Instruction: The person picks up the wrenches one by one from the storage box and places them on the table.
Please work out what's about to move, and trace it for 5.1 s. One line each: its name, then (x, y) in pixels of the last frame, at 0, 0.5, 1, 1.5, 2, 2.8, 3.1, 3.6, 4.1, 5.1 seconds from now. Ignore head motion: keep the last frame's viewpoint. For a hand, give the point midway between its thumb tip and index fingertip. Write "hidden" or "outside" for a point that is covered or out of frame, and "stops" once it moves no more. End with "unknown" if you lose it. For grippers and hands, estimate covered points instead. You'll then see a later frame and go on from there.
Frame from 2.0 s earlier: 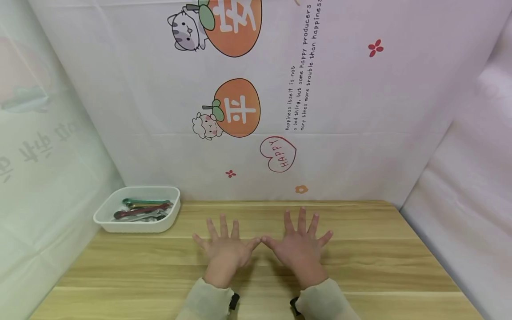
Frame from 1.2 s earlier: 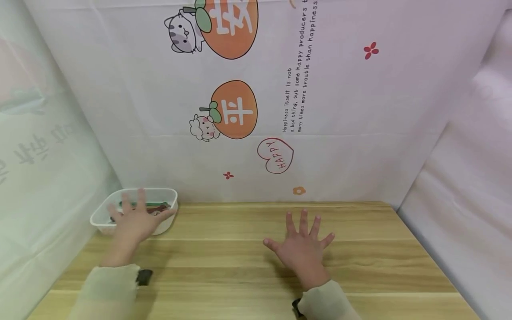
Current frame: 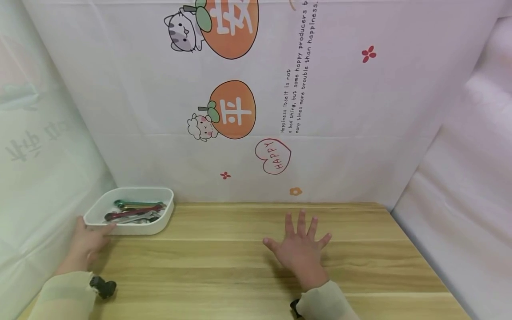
white plastic storage box: (130, 211) (130, 211) (131, 212) (140, 216) (142, 216) (153, 218) (160, 219) (181, 223) (207, 230) (241, 238)
red combination wrench: (134, 212) (133, 211) (134, 214) (140, 218) (144, 217) (152, 220) (159, 221) (179, 224) (204, 232) (237, 239)
large silver open-end wrench: hidden hidden hidden hidden hidden hidden hidden (181, 233) (205, 240) (236, 247)
left hand: (105, 218) (113, 219) (106, 220) (113, 225) (120, 220) (131, 223) (136, 225) (155, 228) (179, 235) (214, 243)

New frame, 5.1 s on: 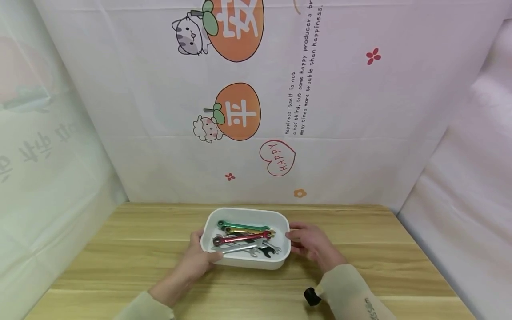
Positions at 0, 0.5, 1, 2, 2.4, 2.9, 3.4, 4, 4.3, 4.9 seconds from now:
white plastic storage box: (246, 238) (255, 240) (256, 240) (259, 252) (261, 256) (262, 259) stops
red combination wrench: (242, 238) (251, 240) (250, 241) (253, 252) (254, 256) (254, 259) stops
large silver open-end wrench: (241, 248) (249, 251) (249, 252) (251, 263) (251, 268) (253, 271) stops
left hand: (219, 243) (219, 233) (219, 234) (220, 245) (221, 250) (221, 252) stops
right hand: (291, 230) (300, 230) (300, 230) (308, 238) (308, 242) stops

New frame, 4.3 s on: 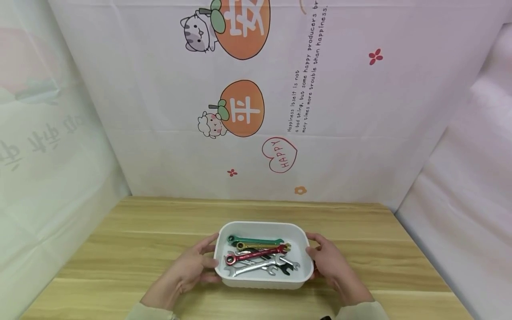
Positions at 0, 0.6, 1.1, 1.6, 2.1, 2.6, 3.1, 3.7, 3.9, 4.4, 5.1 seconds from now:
left hand: (224, 248) (224, 250) (224, 249) (224, 250) (224, 250) (224, 250) (229, 226) (264, 237) (265, 240) (269, 244) (269, 254)
right hand: (310, 241) (310, 240) (306, 255) (305, 251) (312, 241) stops

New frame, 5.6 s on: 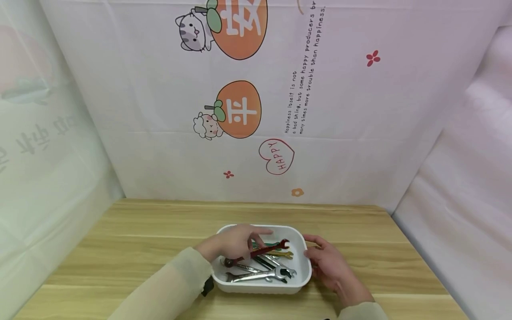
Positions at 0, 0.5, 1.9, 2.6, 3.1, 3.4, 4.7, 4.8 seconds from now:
red combination wrench: (257, 252) (250, 233) (158, 225) (121, 250) (110, 255) (107, 255) (105, 249) (105, 249)
left hand: (265, 246) (258, 227) (165, 217) (129, 243) (118, 246) (115, 249) (117, 228) (128, 222)

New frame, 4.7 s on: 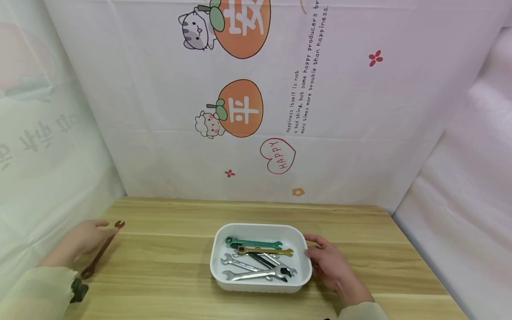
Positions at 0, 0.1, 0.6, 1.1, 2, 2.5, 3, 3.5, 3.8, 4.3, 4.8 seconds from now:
large silver open-end wrench: (255, 275) (255, 275) (255, 275) (255, 275) (255, 275) (255, 275) (255, 275) (257, 275) (257, 274) (255, 274) (250, 250)
left hand: (119, 226) (129, 220) (176, 205) (239, 232) (266, 251) (265, 257) (263, 268) (261, 272) (260, 271) (259, 270) (260, 247)

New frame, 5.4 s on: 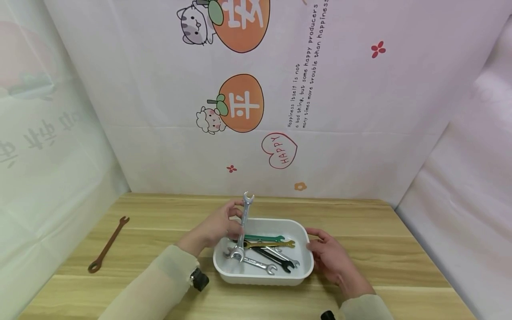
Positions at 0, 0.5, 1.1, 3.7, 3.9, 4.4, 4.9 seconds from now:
large silver open-end wrench: (243, 227) (225, 220) (182, 221) (118, 249) stops
left hand: (251, 219) (231, 209) (187, 212) (139, 218) (176, 201) (249, 215) (274, 232)

